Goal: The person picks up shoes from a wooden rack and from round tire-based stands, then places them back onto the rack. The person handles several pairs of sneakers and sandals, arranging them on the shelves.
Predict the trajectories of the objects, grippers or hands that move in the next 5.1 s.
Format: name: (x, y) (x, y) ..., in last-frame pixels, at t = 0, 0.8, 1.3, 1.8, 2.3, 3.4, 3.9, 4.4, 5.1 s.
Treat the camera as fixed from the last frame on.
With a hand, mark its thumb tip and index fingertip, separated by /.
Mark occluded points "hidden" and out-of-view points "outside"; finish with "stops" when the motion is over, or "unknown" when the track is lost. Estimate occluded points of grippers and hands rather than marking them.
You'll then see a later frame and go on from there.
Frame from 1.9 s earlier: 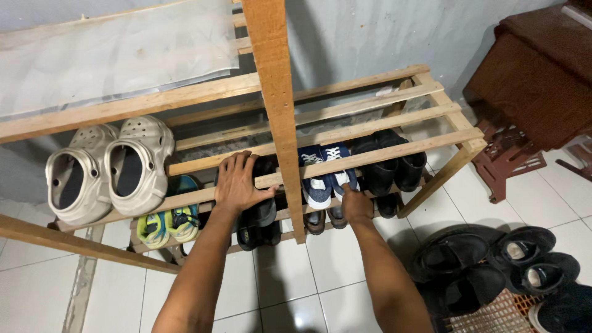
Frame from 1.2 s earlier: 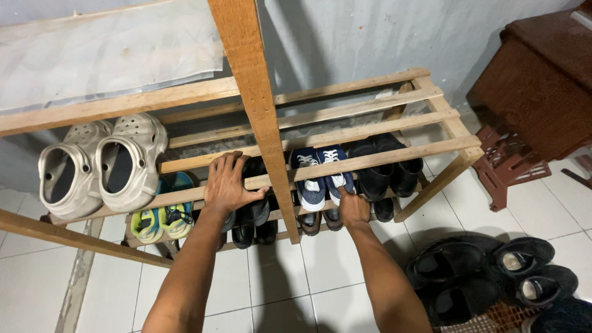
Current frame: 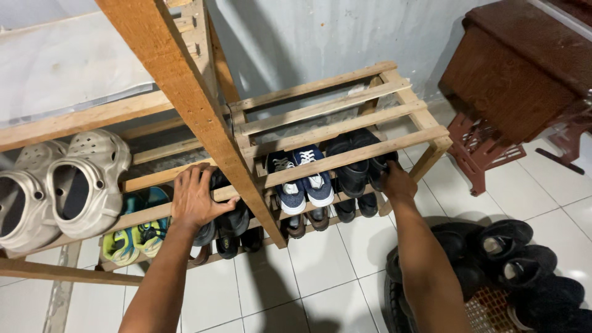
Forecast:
navy sneaker with white laces: (314, 174) (314, 174) (314, 174) (314, 174) (314, 174) (312, 175) (312, 175) (293, 178) (293, 178)
right hand: (384, 172)/(386, 161) (391, 171)/(395, 167) (351, 186)/(361, 168) (354, 180)/(358, 173) (355, 182)/(362, 172) (321, 201)/(322, 191) (316, 207)/(320, 183) (322, 196)/(330, 192) (292, 219)/(294, 196)

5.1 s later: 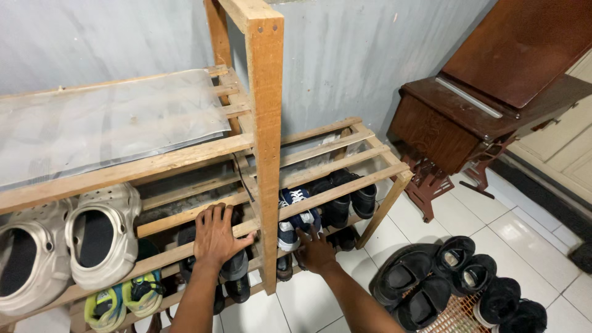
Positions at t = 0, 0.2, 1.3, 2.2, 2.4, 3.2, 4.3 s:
right hand: (300, 252)/(299, 229) (296, 254)/(295, 230) (294, 257)/(294, 233) (298, 256)/(291, 231) (298, 251)/(294, 234) (297, 243)/(293, 234) (317, 233)/(315, 224)

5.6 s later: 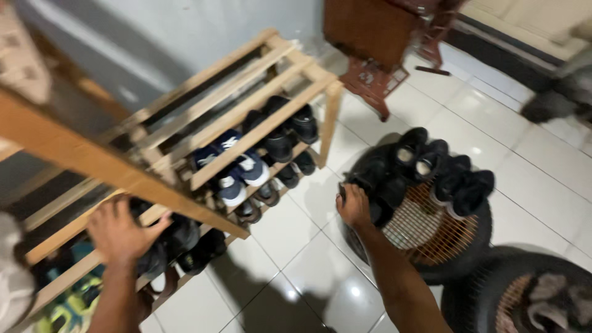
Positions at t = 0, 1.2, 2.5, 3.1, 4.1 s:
left hand: (170, 219)/(121, 193) (273, 284)/(264, 268) (382, 290)/(381, 269) (401, 289)/(401, 266) outside/(547, 328)
right hand: (339, 197)/(344, 185) (403, 264)/(416, 254) (482, 332)/(497, 327) outside outside

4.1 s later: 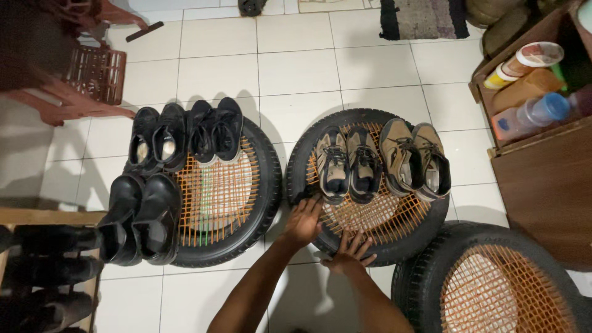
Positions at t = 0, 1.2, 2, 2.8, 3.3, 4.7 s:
tan and black hiking sneaker: (333, 166) (325, 157) (325, 153) (311, 152) (315, 155) (202, 195)
left hand: (321, 224)/(322, 198) (331, 185)/(322, 175) (352, 185)/(335, 169) (319, 187)/(319, 178) (331, 188)/(304, 169) (208, 241)/(194, 234)
right hand: (318, 261)/(348, 227) (318, 256)/(347, 225) (319, 254)/(348, 223) (321, 254)/(350, 222) (323, 257)/(352, 225) (289, 233)/(305, 218)

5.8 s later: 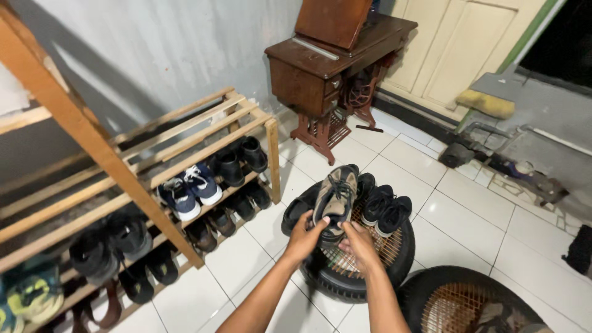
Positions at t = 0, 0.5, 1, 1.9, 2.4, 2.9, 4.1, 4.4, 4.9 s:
tan and black hiking sneaker: (335, 199) (303, 198) (205, 221) (73, 207) (61, 198) (63, 201) stops
left hand: (328, 221)/(313, 210) (289, 233)/(275, 215) (180, 275)/(159, 258) (20, 259)/outside outside outside (16, 249)/outside stops
right hand: (344, 222)/(338, 224) (305, 233)/(309, 222) (202, 260)/(204, 241) (37, 242)/(51, 222) (5, 221)/(41, 203) (23, 222)/(42, 201) (25, 238)/(18, 213) (22, 239)/(14, 214) (27, 238)/(19, 212)

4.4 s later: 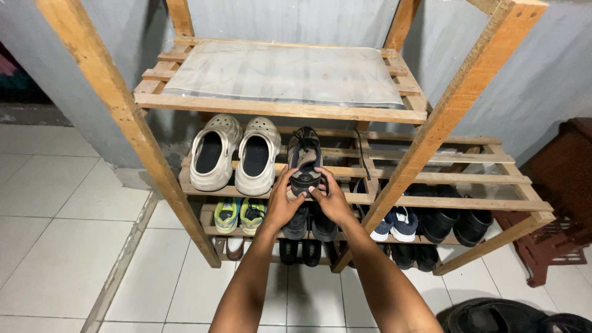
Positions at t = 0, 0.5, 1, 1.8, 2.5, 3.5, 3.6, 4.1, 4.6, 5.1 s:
left hand: (305, 195)/(296, 168) (305, 196)/(296, 168) (305, 196)/(295, 165) (310, 202)/(297, 167) (359, 248)/(354, 237) unknown
right hand: (309, 189)/(314, 168) (311, 191)/(315, 167) (311, 192)/(314, 166) (316, 199)/(323, 169) (412, 255)/(412, 250) outside outside outside outside outside

